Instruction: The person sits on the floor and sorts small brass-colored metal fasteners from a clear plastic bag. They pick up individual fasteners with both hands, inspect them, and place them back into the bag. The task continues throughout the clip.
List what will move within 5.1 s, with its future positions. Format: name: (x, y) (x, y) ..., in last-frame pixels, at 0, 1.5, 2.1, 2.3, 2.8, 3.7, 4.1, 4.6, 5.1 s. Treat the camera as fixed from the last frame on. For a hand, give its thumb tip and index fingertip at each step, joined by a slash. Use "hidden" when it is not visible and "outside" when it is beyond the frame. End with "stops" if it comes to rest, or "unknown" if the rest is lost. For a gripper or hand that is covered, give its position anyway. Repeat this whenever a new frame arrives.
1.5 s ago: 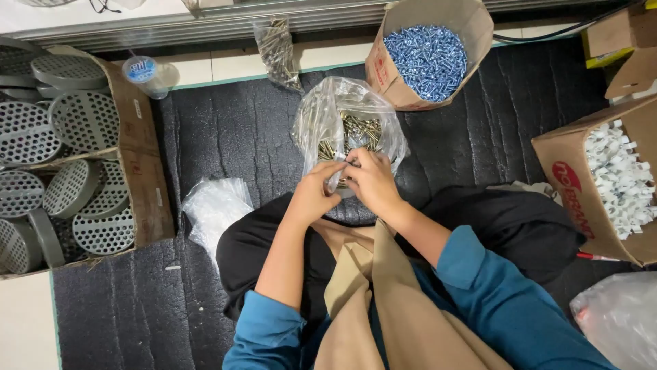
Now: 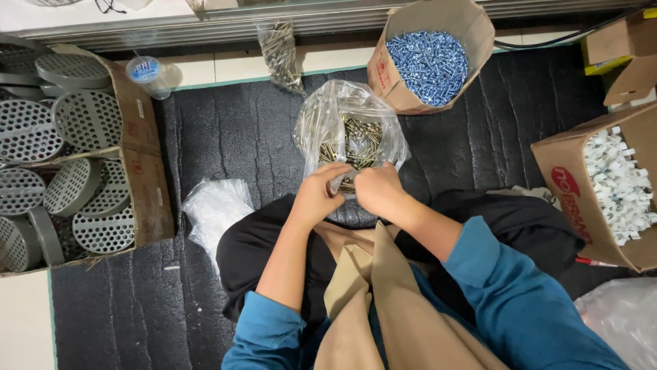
brass screw: hidden hidden (377, 158) (382, 167) (359, 177) hidden hidden hidden hidden
right hand: (356, 191)/(364, 197) (353, 143)/(348, 132) (366, 156)/(372, 160) (379, 163)/(384, 169) (355, 181)/(357, 177) (361, 192)/(362, 171) (363, 188)/(358, 175) (358, 184)/(361, 168) (364, 134)/(360, 127)

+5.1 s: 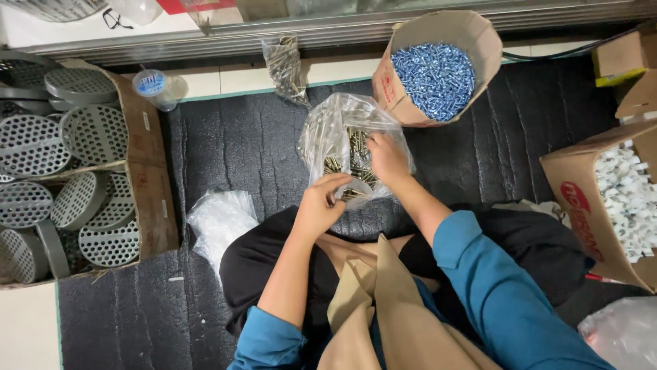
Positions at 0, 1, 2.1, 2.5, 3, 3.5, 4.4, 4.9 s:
small clear plastic bag of brass screws: (351, 193) (355, 196) (354, 207) (349, 206) (355, 199) (357, 197) (355, 196) (355, 202)
brass screw: hidden hidden hidden hidden hidden hidden (384, 145) (368, 197)
left hand: (337, 204)/(351, 181) (340, 208)/(356, 182) (346, 219)/(359, 192) stops
right hand: (368, 146)/(365, 139) (380, 182)/(373, 168) (360, 215)/(352, 215) (358, 223)/(355, 220) (377, 165)/(372, 162) (371, 157)/(376, 145) (379, 150)/(382, 143) (372, 199)/(372, 190)

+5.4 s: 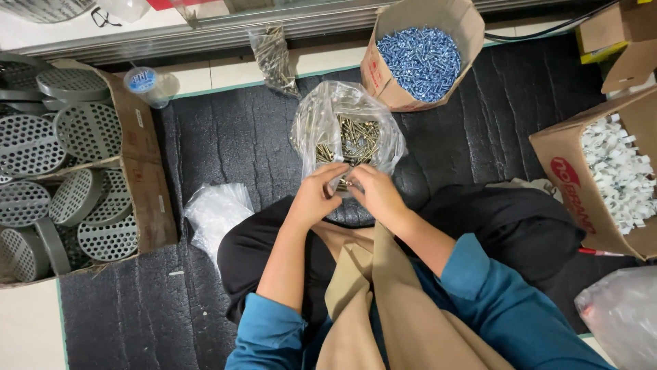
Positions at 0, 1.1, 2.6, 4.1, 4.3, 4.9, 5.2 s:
brass screw: hidden hidden (384, 136) (352, 182) (356, 183) hidden hidden
right hand: (351, 188)/(349, 182) (353, 193)/(352, 194) (379, 137)/(383, 132) (355, 187)/(355, 184) (360, 185)/(359, 182) (370, 199)/(357, 188) (375, 214)/(359, 195)

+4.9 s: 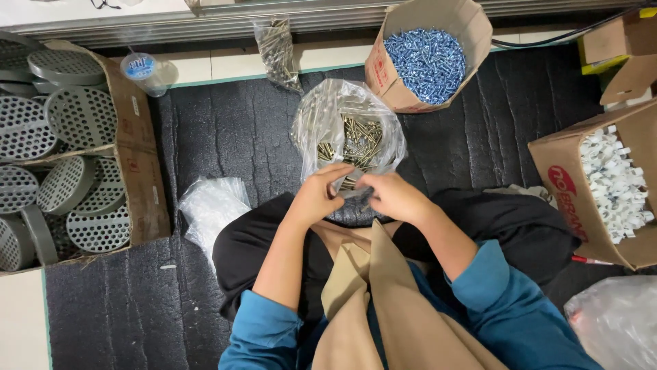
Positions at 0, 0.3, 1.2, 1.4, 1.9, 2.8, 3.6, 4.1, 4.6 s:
brass screw: hidden hidden (391, 165) (379, 174) (360, 183) (347, 182) (347, 182) hidden hidden
right hand: (372, 201)/(360, 189) (376, 215)/(360, 196) (386, 174)/(393, 159) (373, 181)/(383, 169) (370, 183)/(372, 178) (352, 181)/(352, 181) (352, 185)/(352, 181) (375, 171)/(372, 166) (358, 146)/(353, 134)

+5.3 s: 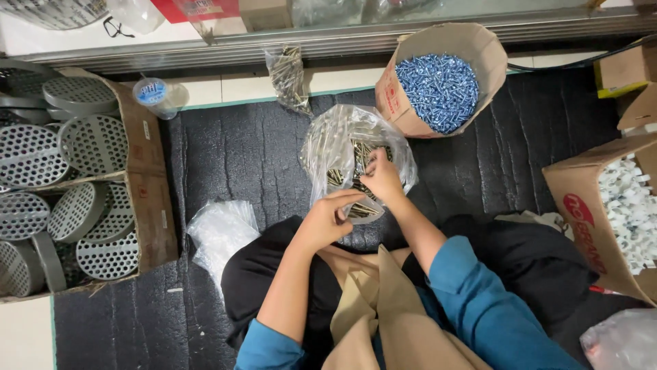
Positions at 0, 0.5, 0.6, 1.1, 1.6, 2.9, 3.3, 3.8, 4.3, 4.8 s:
brass screw: (365, 173) (376, 206) (368, 212) (359, 211) (359, 211) hidden hidden hidden hidden hidden
brass screw: hidden hidden hidden hidden hidden hidden hidden hidden (383, 159) (387, 209)
right hand: (362, 178)/(371, 158) (377, 207)/(378, 197) (369, 215)/(370, 208) (365, 216)/(364, 214) (363, 216)/(368, 213) (377, 172)/(375, 149) (365, 162)/(363, 147) (368, 158)/(364, 147) (379, 161)/(383, 154) (392, 211)/(391, 200)

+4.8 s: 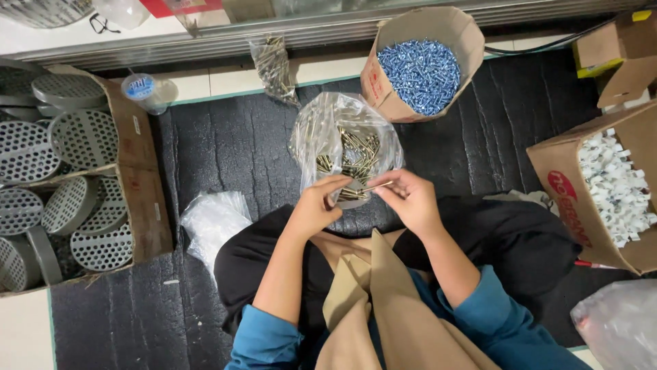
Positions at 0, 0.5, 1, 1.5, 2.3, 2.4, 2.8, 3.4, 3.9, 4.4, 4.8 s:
brass screw: (372, 187) (352, 196) hidden hidden hidden hidden hidden hidden hidden hidden hidden
brass screw: hidden hidden hidden hidden hidden hidden hidden (382, 179) (361, 194) (347, 194) (348, 195)
right hand: (377, 189)/(375, 178) (355, 199)/(351, 197) (352, 201)/(349, 196) (376, 177)/(377, 171) (356, 145)/(354, 136) (356, 143)/(355, 141) (354, 153)/(357, 152) (388, 161)/(378, 164) (360, 200)/(361, 192) (349, 199)/(351, 194) (352, 203)/(352, 194)

